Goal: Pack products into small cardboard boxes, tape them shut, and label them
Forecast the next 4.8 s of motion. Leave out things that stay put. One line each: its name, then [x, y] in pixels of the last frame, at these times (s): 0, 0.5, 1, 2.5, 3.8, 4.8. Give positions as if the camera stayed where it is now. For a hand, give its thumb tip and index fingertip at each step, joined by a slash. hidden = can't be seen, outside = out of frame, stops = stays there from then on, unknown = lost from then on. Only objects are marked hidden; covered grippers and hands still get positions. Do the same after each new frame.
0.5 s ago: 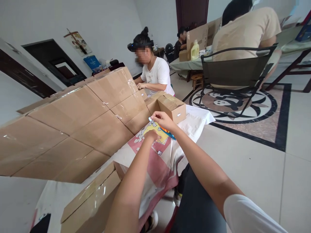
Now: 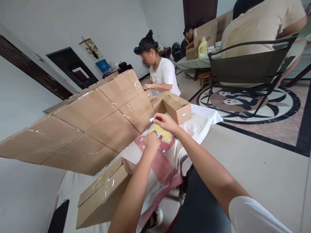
small white label: [152, 120] [135, 161] [134, 169] [133, 169] [132, 168] hidden
small taped cardboard box: [103, 193] [114, 187] [114, 186] [111, 183] [119, 181] [111, 188]
left hand: [162, 136]/[157, 137] [98, 182]/[90, 183] [99, 180]/[92, 182] [99, 179]/[93, 182] [100, 180]/[92, 183] [99, 185]/[95, 183]
right hand: [152, 120]/[154, 122] [136, 161]/[134, 162] [134, 171]/[133, 171] [133, 171]/[134, 171] [132, 170]/[133, 166] [130, 195]/[128, 168]

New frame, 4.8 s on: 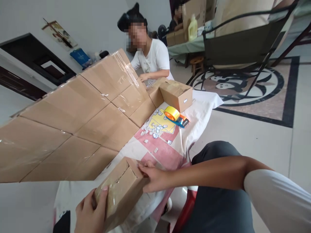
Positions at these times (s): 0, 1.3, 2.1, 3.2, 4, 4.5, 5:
small taped cardboard box: [121, 192] [203, 105] [188, 93] [192, 88] stops
small cardboard box with notched flaps: hidden hidden hidden [33, 186] [14, 203] outside outside
red snack packet: hidden hidden hidden [61, 177] [52, 178] outside [106, 176]
right hand: [143, 194]/[135, 166] [210, 123]/[233, 99] [191, 111]/[203, 89] [92, 195]/[92, 198] [55, 186]/[60, 181] outside/[56, 220] [119, 175]/[129, 169]

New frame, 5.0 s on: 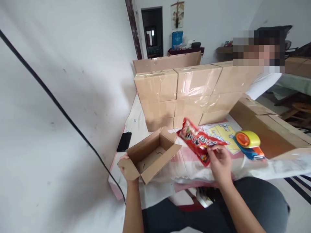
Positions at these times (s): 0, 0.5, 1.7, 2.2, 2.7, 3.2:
small cardboard box with notched flaps: [150, 156] [173, 164] [173, 164] [179, 168] [177, 162] [176, 158]
red snack packet: [199, 141] [180, 162] [175, 161] [178, 157] stops
left hand: [122, 161]/[129, 160] [147, 148]/[149, 144] [149, 161]/[143, 153] [153, 175]/[160, 162] [157, 176]/[160, 161] [156, 165]/[151, 154]
right hand: [208, 148]/[212, 150] [191, 157]/[186, 154] [190, 159]/[186, 157] [206, 165]/[203, 154] [205, 164]/[194, 159] [199, 159]/[197, 150]

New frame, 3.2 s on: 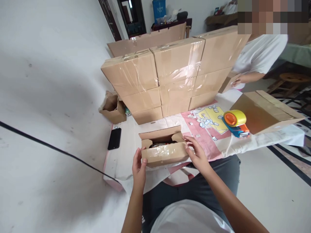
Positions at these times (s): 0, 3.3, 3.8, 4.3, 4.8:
small cardboard box with notched flaps: [164, 149] [163, 133] [173, 129] [163, 136] [161, 139]
blue and orange tape dispenser with yellow roll: [236, 122] [236, 122] [236, 122] [236, 122] [225, 118]
right hand: [186, 146]/[184, 138] [185, 139]/[180, 132] [184, 136]/[177, 132] [185, 135]/[177, 131] [225, 121]/[237, 115]

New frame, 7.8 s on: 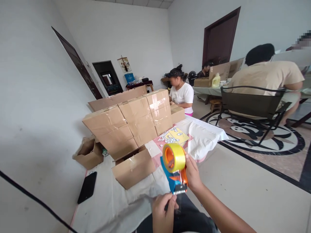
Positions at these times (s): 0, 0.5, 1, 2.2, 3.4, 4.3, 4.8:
small cardboard box with notched flaps: [134, 168] [134, 168] [134, 168] [134, 168] [135, 164] [134, 163] [134, 162]
blue and orange tape dispenser with yellow roll: hidden [212, 201] [186, 141] stops
strip of clear tape: hidden [150, 201] [131, 184] [141, 178] [131, 157] stops

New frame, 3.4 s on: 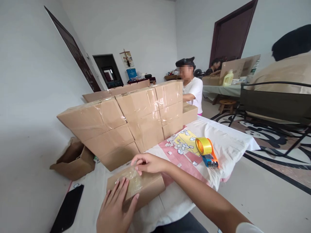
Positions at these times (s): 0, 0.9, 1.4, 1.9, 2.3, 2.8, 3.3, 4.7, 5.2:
strip of clear tape: [131, 176] [129, 177] [129, 177] [129, 179] [132, 175] [135, 179] [139, 176] [133, 174] [136, 178]
left hand: [135, 196]/[128, 180] [135, 194]/[128, 179] [135, 194]/[129, 178] [139, 193]/[138, 179] unknown
right hand: [133, 170]/[131, 167] [136, 179]/[131, 173] [137, 174]/[132, 172] [139, 174]/[132, 172] [142, 168]/[138, 166] [142, 173]/[138, 168] [146, 169]/[139, 169] [145, 167]/[143, 150] unknown

